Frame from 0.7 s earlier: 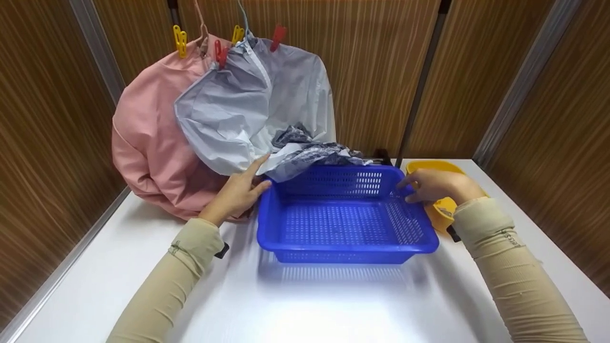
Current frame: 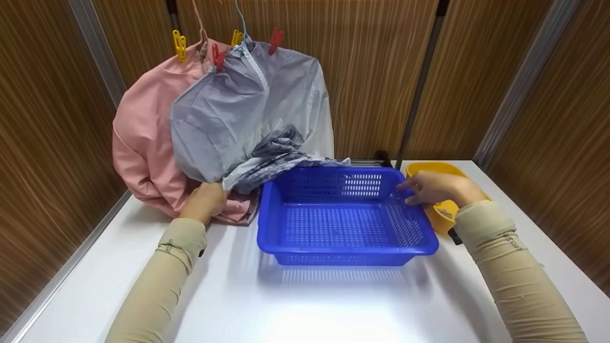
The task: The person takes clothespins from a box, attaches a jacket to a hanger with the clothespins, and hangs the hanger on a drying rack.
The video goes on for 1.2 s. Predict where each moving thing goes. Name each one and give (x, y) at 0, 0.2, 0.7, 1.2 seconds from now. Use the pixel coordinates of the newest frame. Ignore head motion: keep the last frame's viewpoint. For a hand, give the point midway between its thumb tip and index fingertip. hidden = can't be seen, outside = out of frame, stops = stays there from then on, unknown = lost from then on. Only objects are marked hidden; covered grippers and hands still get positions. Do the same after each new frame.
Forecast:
left hand: (231, 194) (237, 189) (278, 169) unknown

